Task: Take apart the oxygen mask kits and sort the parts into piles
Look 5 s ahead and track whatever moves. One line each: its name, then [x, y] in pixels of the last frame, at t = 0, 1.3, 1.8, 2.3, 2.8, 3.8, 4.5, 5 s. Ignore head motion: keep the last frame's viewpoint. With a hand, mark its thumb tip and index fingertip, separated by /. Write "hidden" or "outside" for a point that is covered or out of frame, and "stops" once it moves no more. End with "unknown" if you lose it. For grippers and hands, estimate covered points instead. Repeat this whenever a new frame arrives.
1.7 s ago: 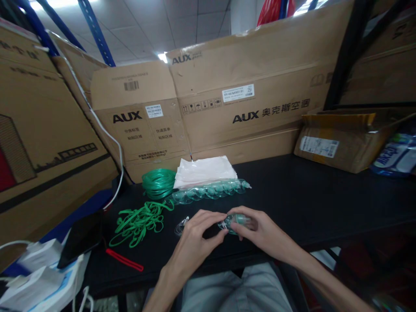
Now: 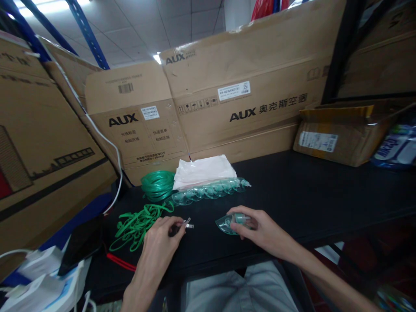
clear green oxygen mask: [233, 224] [229, 224] [240, 205] [239, 183] [237, 188] hidden hidden hidden
clear plastic bag of green masks: [211, 191] [211, 191] [211, 191] [211, 191] [211, 191] [205, 193] [201, 194] [209, 192]
left hand: [184, 223]/[184, 224] [209, 220]/[210, 225] [233, 197]/[236, 200] [234, 181]/[236, 179] [233, 184]/[235, 180] [167, 200]/[165, 196] [164, 194]/[161, 199] [162, 196]/[160, 197]
right hand: [230, 225]/[226, 218] [233, 234]/[224, 216] [243, 209]/[238, 199] [248, 179]/[243, 177] [244, 185]/[237, 181] [238, 187]/[231, 181] [207, 191]/[203, 184] [172, 201]/[170, 199]

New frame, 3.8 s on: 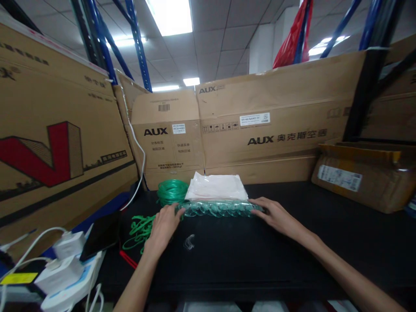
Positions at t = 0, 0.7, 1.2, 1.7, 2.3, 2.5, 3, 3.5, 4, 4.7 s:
clear green oxygen mask: hidden hidden hidden hidden [206, 216] [218, 226] [218, 226] [218, 226] [216, 239] [217, 240]
clear plastic bag of green masks: [219, 209] [215, 209] [222, 209] [229, 209] [222, 210] [221, 209] [217, 208] [208, 208] [220, 206] [220, 206]
left hand: [181, 208]/[179, 205] [178, 203]/[173, 207] [176, 204]/[173, 205] [155, 186]/[154, 185] [197, 205]/[200, 206] [207, 213]/[208, 214] [184, 202]/[178, 205] [172, 201]/[171, 203] [152, 208]/[151, 211] [128, 215]/[136, 213]
right hand: [252, 209]/[245, 202] [222, 207]/[218, 200] [185, 210]/[183, 208] [197, 218]/[195, 206] [249, 211]/[243, 203] [249, 211]/[243, 203] [249, 210]/[242, 203] [238, 212]/[232, 205] [220, 244]/[209, 232] [149, 220]/[147, 220]

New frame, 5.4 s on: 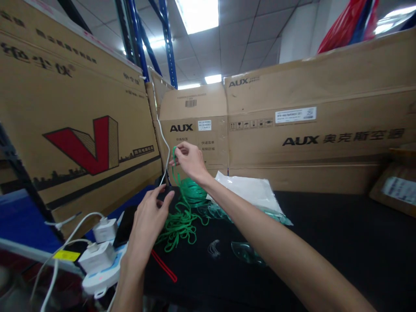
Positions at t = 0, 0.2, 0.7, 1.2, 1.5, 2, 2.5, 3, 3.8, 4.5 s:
clear green oxygen mask: [246, 253] [246, 253] [246, 253] [246, 253] [246, 253] [255, 265] [286, 250] [277, 264] [277, 256] [280, 254]
green elastic strap: [177, 169] [180, 151] [229, 172] [258, 237] [254, 226] [266, 226] [259, 227] [250, 226] [241, 224] [241, 224]
left hand: [171, 191]/[166, 186] [178, 189]/[174, 184] [221, 215]/[220, 212] [237, 220]/[237, 211] [236, 211]/[236, 211] [240, 215]/[239, 211] [256, 233]/[258, 234] [243, 235]/[248, 238] [219, 239]/[219, 239] [222, 233]/[225, 240]
right hand: [176, 149]/[172, 153] [177, 127]/[176, 130] [247, 142]/[246, 149] [284, 226]/[275, 223] [268, 245]/[260, 234] [267, 276]/[258, 261] [285, 249]/[289, 252] [291, 257]/[280, 262] [279, 254]/[282, 263] [289, 246]/[289, 259]

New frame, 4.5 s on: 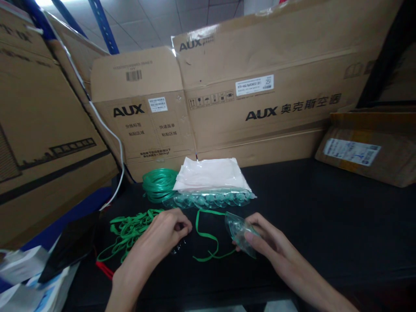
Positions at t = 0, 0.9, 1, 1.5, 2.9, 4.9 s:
clear green oxygen mask: [241, 234] [244, 237] [241, 238] [230, 244] [232, 249] [232, 246]
metal nose clip: hidden [192, 251] [193, 251] [208, 236] [214, 243] [226, 235]
left hand: [186, 226]/[191, 232] [189, 249]/[195, 246] [191, 250]/[196, 250] [205, 235]/[208, 243] [218, 255]/[222, 237] unknown
right hand: [245, 229]/[247, 239] [244, 234]/[246, 237] [241, 236]/[244, 240] [230, 247]/[225, 239] [231, 258]/[222, 243] [232, 240]/[227, 240]

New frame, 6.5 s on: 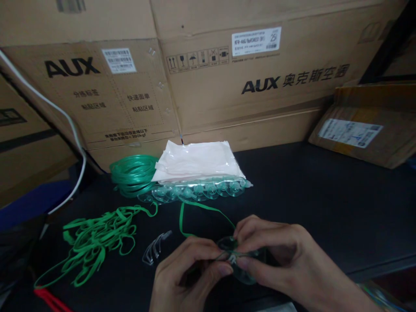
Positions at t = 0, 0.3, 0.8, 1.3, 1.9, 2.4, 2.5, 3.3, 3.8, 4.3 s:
clear green oxygen mask: [242, 260] [243, 265] [239, 266] [237, 259] [236, 258] [237, 260] [237, 261] [240, 266] [240, 270] [241, 272]
metal nose clip: [232, 257] [235, 261] [227, 255] [228, 256] [232, 261] [234, 264] [234, 263] [236, 269] [240, 274] [241, 276]
left hand: [226, 266]/[225, 264] [227, 270]/[229, 268] [223, 264]/[219, 263] [223, 267]/[220, 270] [227, 269]/[223, 272] [229, 269]/[226, 274] [230, 271]/[225, 277] [233, 273]/[227, 277] [237, 277]/[230, 282] [235, 287]/[233, 284]
right hand: [234, 264]/[231, 266] [233, 269]/[232, 274] [228, 273]/[223, 264] [232, 266]/[227, 272] [233, 271]/[228, 277] [233, 269]/[232, 278] [232, 268]/[229, 277] [237, 282]/[226, 283] [244, 289]/[240, 282] [242, 284]/[238, 287]

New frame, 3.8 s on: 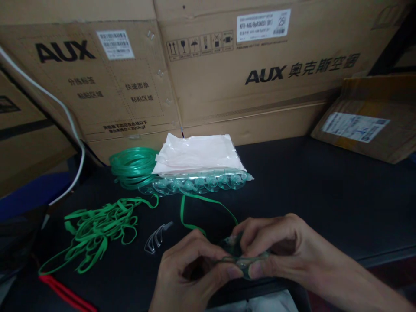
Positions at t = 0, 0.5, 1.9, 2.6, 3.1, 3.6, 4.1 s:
clear green oxygen mask: [242, 258] [242, 261] [240, 271] [237, 272] [239, 276] [242, 272] [236, 262]
left hand: [239, 265]/[231, 270] [236, 274]/[235, 271] [240, 293]/[236, 291] [236, 285]/[234, 295] [241, 290]/[241, 301] [242, 289]/[239, 281] [246, 287]/[240, 271]
right hand: [246, 276]/[243, 270] [244, 272]/[240, 274] [245, 303]/[242, 290] [247, 304]/[240, 290] [242, 291]/[238, 292] [250, 284]/[244, 296] [241, 268]/[243, 292]

